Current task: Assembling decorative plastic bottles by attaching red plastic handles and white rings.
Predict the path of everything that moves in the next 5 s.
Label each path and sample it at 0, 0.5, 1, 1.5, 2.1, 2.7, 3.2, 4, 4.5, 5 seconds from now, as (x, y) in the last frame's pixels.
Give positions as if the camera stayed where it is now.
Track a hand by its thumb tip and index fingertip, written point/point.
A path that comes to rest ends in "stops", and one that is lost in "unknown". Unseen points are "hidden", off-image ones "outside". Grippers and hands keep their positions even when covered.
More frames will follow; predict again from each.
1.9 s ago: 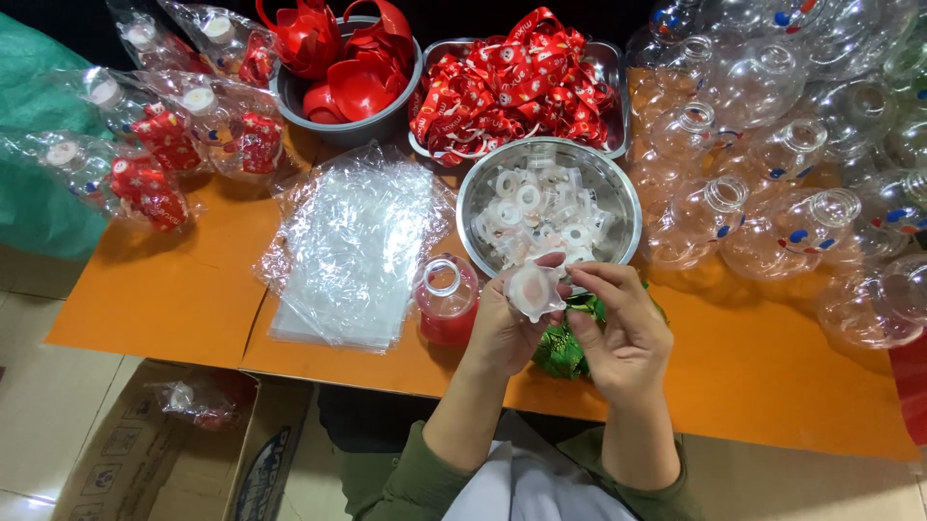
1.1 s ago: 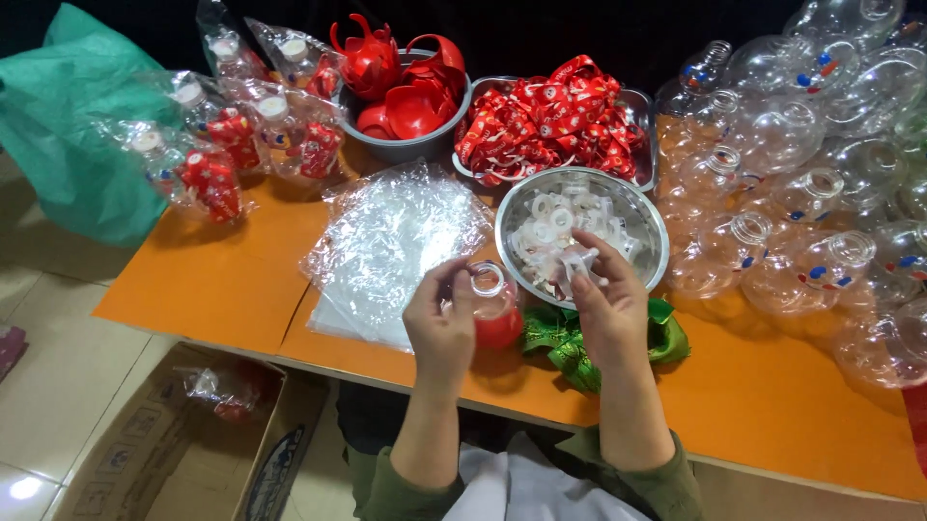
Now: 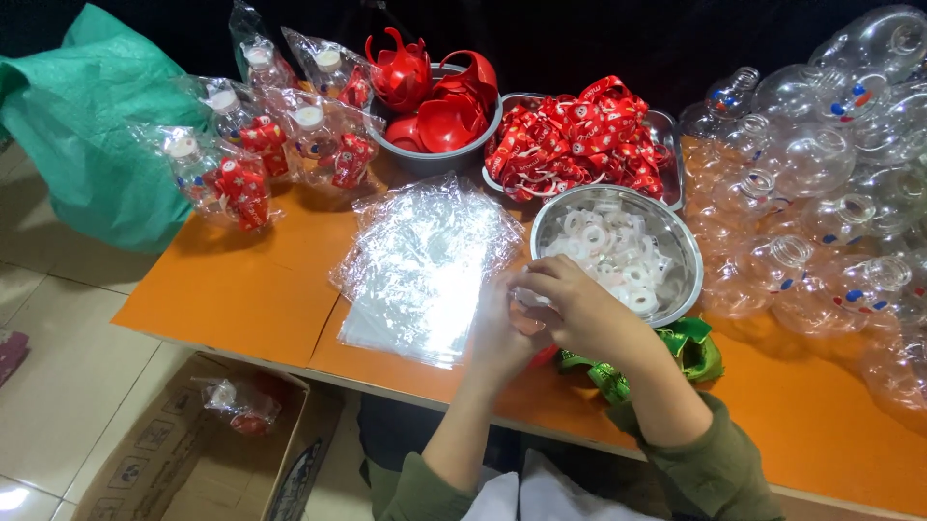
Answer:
right hand: (528, 313)/(509, 289) (525, 314)/(513, 297) (525, 310)/(527, 308) (532, 313)/(506, 299) (520, 313)/(511, 290) (528, 315)/(507, 249) (522, 321)/(513, 287) (528, 324)/(526, 272) (551, 319)/(543, 306) (539, 326)/(532, 299)

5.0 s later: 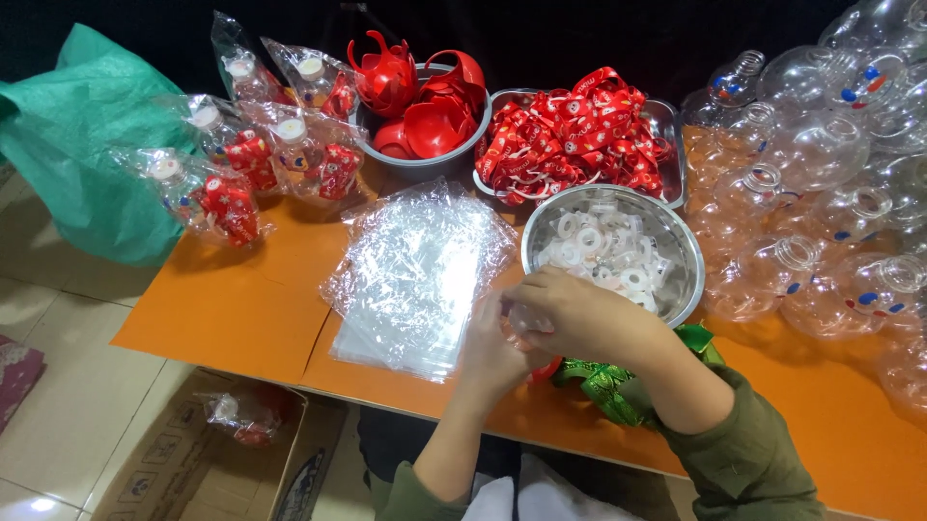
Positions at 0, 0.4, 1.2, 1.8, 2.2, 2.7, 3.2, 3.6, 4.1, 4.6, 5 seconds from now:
white bottle cap in clear wrap: (527, 314) (519, 314) (538, 311) (533, 294) (535, 291) (529, 297) (535, 288) (528, 279) (482, 284) (503, 280) (502, 282)
clear bottle with red holder: (532, 344) (527, 347) (529, 342) (528, 325) (530, 324) (525, 327) (528, 320) (524, 322) (499, 338) (513, 330) (501, 316)
left hand: (553, 343)/(524, 301) (533, 333)/(527, 302) (550, 373)/(505, 277) (564, 351)/(514, 286) (574, 356)/(517, 285) (565, 355)/(516, 299) (559, 349)/(513, 295) (557, 352)/(515, 283) (511, 365)/(495, 276) (533, 348)/(513, 275) (520, 351)/(496, 267)
right hand: (525, 342)/(518, 313) (515, 346)/(518, 312) (542, 333)/(516, 279) (547, 307)/(536, 263) (528, 318)/(518, 263) (518, 319)/(518, 273) (525, 307)/(543, 248) (537, 295)/(538, 250) (546, 323)/(533, 283) (547, 317)/(524, 292) (530, 343)/(525, 296)

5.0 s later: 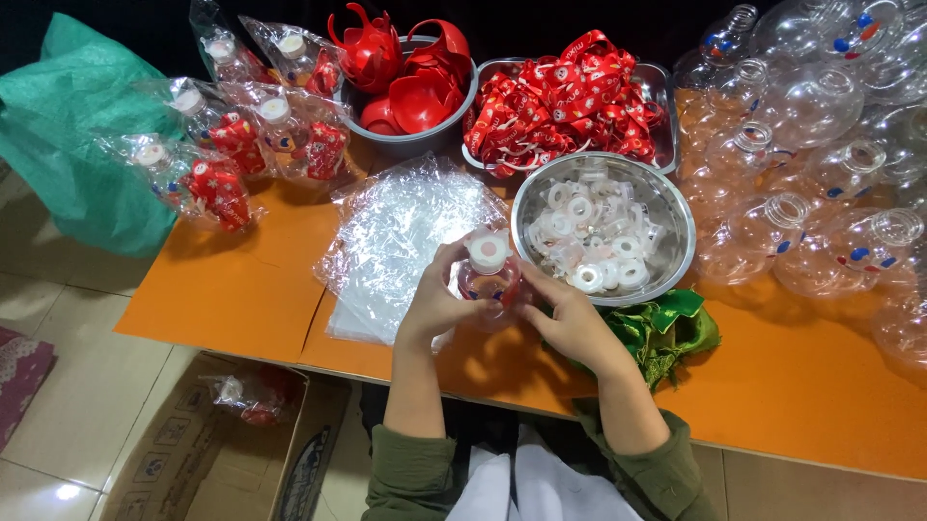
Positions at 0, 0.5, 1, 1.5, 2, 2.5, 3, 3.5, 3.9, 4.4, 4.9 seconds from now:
red lanyard with white ring: hidden hidden hidden hidden (522, 158) (533, 150) (565, 148) (584, 163) (597, 161) (563, 218) (561, 226)
left hand: (507, 318)/(482, 238) (505, 315)/(476, 234) (587, 231)/(589, 215) (539, 170)/(525, 163) (527, 174)/(524, 174) (574, 166)/(565, 142) (596, 201)/(564, 173) (552, 199)/(537, 188) (537, 193)/(559, 181) (567, 263)/(537, 223) (574, 271)/(561, 240)
right hand: (517, 310)/(511, 265) (535, 311)/(530, 272) (595, 205)/(588, 200) (567, 159)/(537, 155) (552, 166)/(526, 166) (567, 159)/(547, 142) (609, 139)/(601, 123) (673, 109)/(649, 123) (679, 126)/(653, 140) (604, 194)/(589, 167) (563, 199)/(553, 200)

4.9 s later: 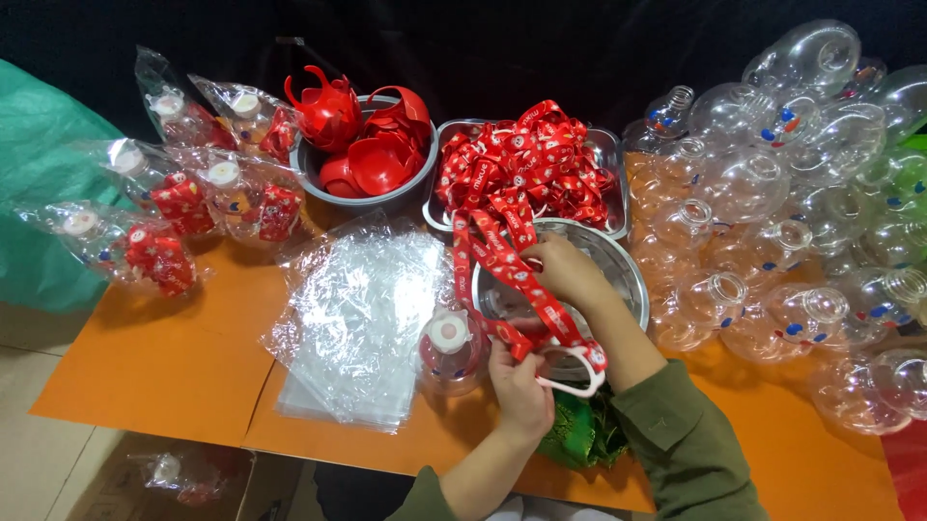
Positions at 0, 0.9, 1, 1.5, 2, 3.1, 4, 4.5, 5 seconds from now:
red lanyard with white ring: (529, 307) (521, 352) (520, 352) (522, 351) (541, 359) (552, 344) (567, 328) (548, 351) (577, 349)
red lanyard with white ring: (507, 232) (534, 206) (536, 197) (535, 219) (546, 216) stops
left hand: (543, 355)/(528, 323) (553, 402)/(558, 404) (552, 404)/(557, 404) (551, 399)/(558, 400) (567, 403)/(575, 409) (551, 392)/(539, 355) (525, 368)/(545, 360) (507, 351)/(554, 353) (561, 376)/(572, 401)
right hand: (530, 274)/(520, 273) (587, 196)/(570, 182) (586, 187)/(574, 172) (560, 234)/(569, 185) (597, 356)/(572, 329) (560, 295)/(547, 265) (607, 258)/(593, 228) (576, 458)/(582, 354) (663, 341)/(630, 366)

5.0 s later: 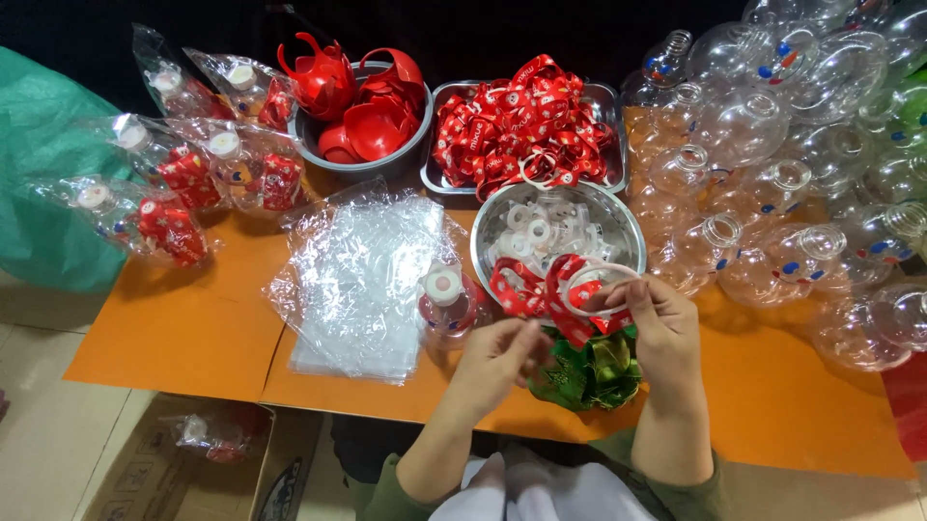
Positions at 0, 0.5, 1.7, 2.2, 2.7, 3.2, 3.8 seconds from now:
red lanyard with white ring: (553, 294) (548, 304) (579, 324) (582, 326) (582, 305) (574, 315) (518, 264)
left hand: (539, 322)/(552, 347) (506, 284)/(531, 285) (567, 335)/(584, 312) (571, 391)/(581, 340) (510, 332)/(513, 334) (572, 334)/(563, 294) (485, 219)/(540, 204)
right hand: (635, 280)/(606, 308) (572, 306)/(550, 306) (666, 338)/(644, 355) (702, 314)/(684, 332) (708, 265)/(697, 283) (623, 292)/(611, 321) (503, 320)/(512, 278)

